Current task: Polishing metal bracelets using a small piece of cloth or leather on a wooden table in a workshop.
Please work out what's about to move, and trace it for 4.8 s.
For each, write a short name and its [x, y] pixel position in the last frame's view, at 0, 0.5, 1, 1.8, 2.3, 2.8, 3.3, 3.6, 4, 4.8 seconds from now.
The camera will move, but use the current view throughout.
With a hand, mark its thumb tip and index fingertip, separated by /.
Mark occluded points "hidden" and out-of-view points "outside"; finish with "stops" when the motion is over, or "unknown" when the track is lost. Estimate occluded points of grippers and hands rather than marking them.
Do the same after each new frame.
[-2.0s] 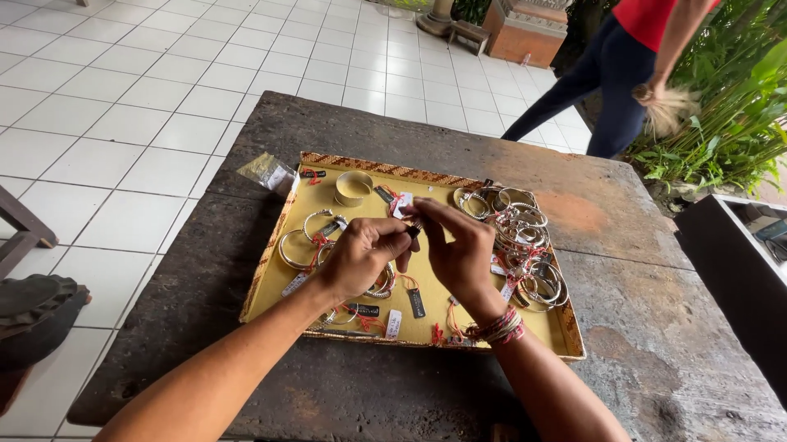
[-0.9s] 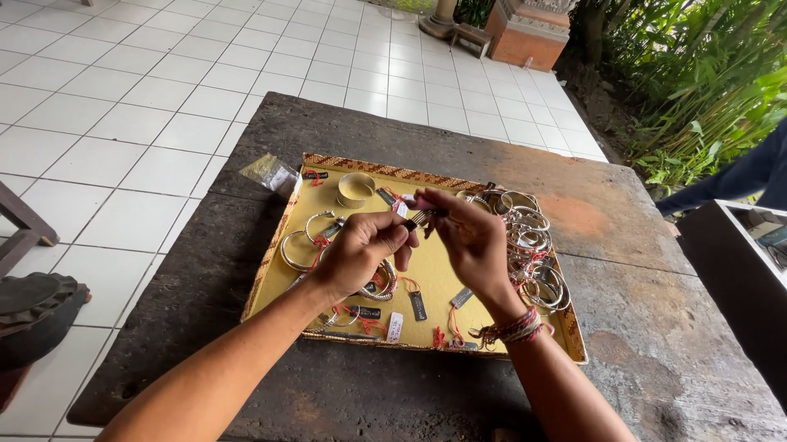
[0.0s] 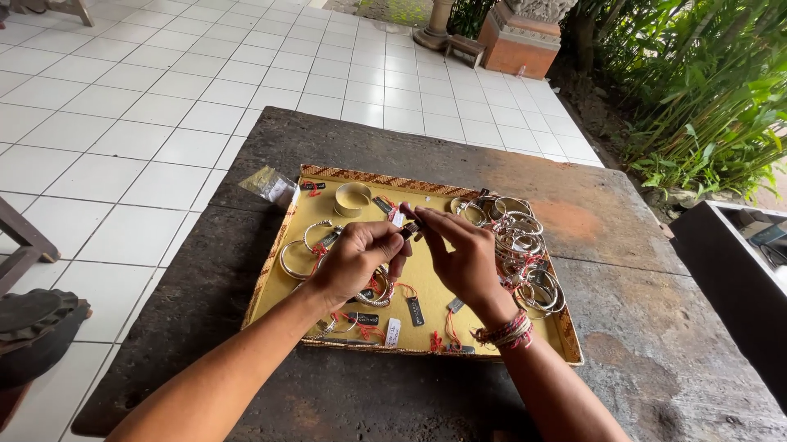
small dark maroon polishing cloth: [416, 227] [411, 220] [409, 226] [410, 221] [417, 228] [410, 226] [414, 220] [418, 220] [421, 229] [418, 243]
right hand: [424, 224]/[413, 214] [430, 222]/[418, 210] [420, 225]/[407, 217] [425, 224]/[414, 214] [430, 223]/[420, 214] [419, 227]/[407, 217] [431, 225]/[420, 210] [428, 224]/[414, 210] [428, 224]/[414, 211] [408, 247]/[408, 242]

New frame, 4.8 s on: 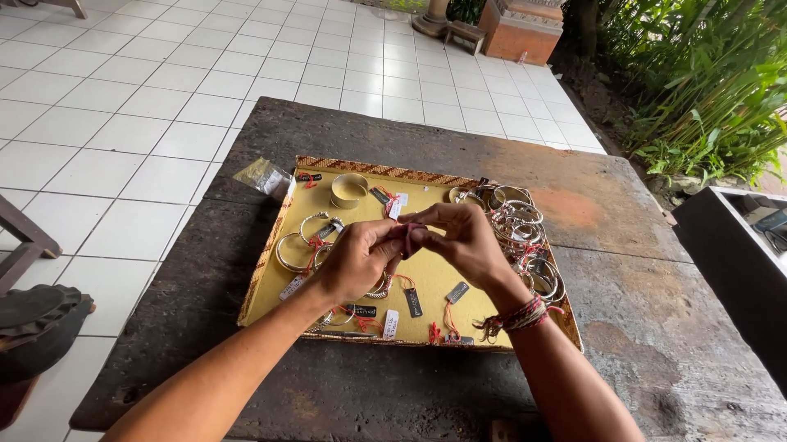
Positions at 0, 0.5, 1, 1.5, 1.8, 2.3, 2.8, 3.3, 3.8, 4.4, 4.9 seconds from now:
silver cuff bracelet: [407, 236] [416, 220] [406, 214] [409, 217] [410, 218] [412, 219] [410, 223] [409, 231] [420, 221] [423, 217] [412, 209]
small dark maroon polishing cloth: [414, 233] [457, 197] [421, 215] [425, 210] [423, 208] [453, 200] [426, 224] [407, 225] [427, 226] [418, 214] [415, 218]
left hand: [411, 238]/[410, 263] [399, 230]/[405, 247] [393, 220]/[405, 234] [397, 224]/[408, 237] [397, 224]/[407, 238] [397, 225]/[407, 239] [396, 223]/[406, 236] [409, 234]/[415, 249] [410, 243]/[416, 253] [407, 234]/[416, 233] [391, 220]/[399, 232]
right hand: [404, 238]/[404, 233] [459, 187]/[454, 188] [421, 223]/[412, 194] [426, 220]/[418, 197] [427, 217]/[417, 200] [462, 205]/[449, 186] [439, 226]/[413, 200] [414, 224]/[402, 221] [432, 219]/[424, 204] [436, 215]/[432, 202] [420, 218]/[417, 198]

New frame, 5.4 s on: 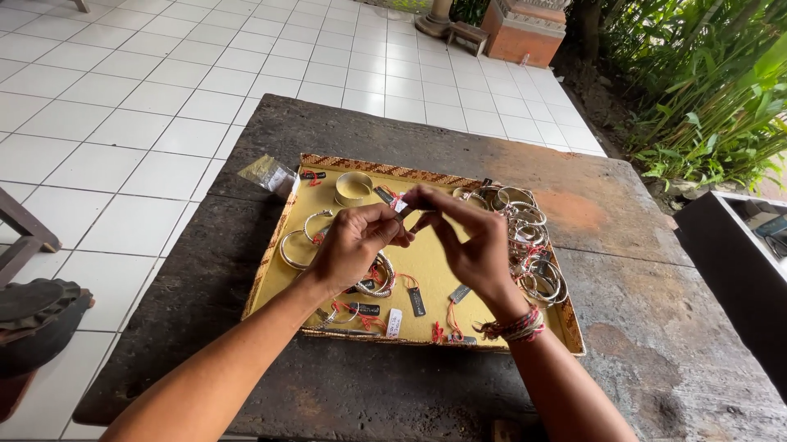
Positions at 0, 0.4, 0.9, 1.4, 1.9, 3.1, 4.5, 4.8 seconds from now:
silver cuff bracelet: [406, 214] [415, 247] [413, 243] [429, 223] [425, 224] hidden [408, 229] [408, 226]
small dark maroon polishing cloth: [414, 204] [401, 216] [403, 219] [428, 208] [421, 212] [403, 217] stops
left hand: [398, 221]/[405, 234] [409, 231]/[411, 248] [412, 234]/[418, 250] [416, 237]/[428, 238] [420, 240]/[428, 254] [407, 233]/[414, 247] [402, 229]/[416, 244] [400, 231]/[414, 246]
right hand: [426, 213]/[419, 189] [415, 220]/[399, 213] [415, 220]/[401, 216] [438, 207]/[428, 199] [433, 214]/[424, 199] [415, 220]/[401, 217] [416, 217]/[405, 207] [419, 220]/[407, 209]

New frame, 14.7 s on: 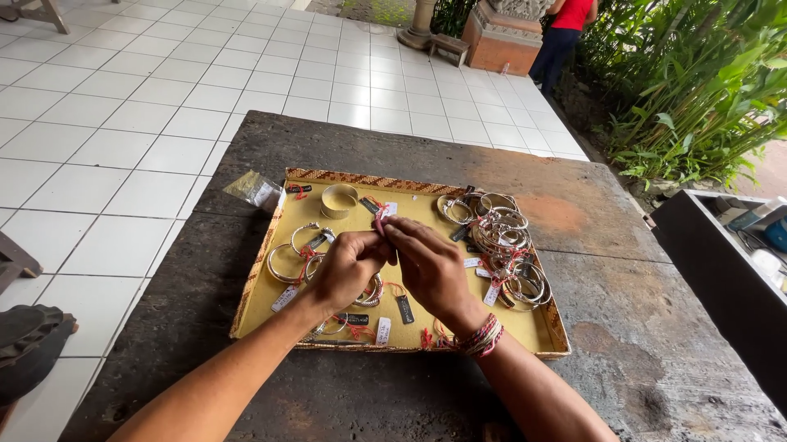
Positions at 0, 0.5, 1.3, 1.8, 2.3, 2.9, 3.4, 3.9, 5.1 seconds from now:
small dark maroon polishing cloth: [380, 226] [382, 225] [391, 220] [388, 223] [385, 225] [384, 226] [383, 227] [385, 227] [412, 223]
left hand: [391, 247]/[396, 267] [394, 245]/[403, 257] [389, 242]/[397, 253] [388, 241]/[395, 251] [388, 242]/[396, 254] [389, 241]/[396, 252] [390, 241]/[397, 254] [393, 241]/[399, 254] [405, 247]/[411, 248]
right hand: [396, 234]/[382, 228] [393, 232]/[379, 228] [407, 226]/[397, 216] [402, 230]/[391, 221] [399, 231]/[387, 224] [398, 232]/[387, 224] [393, 232]/[382, 224] [397, 232]/[387, 225] [413, 225]/[411, 217]

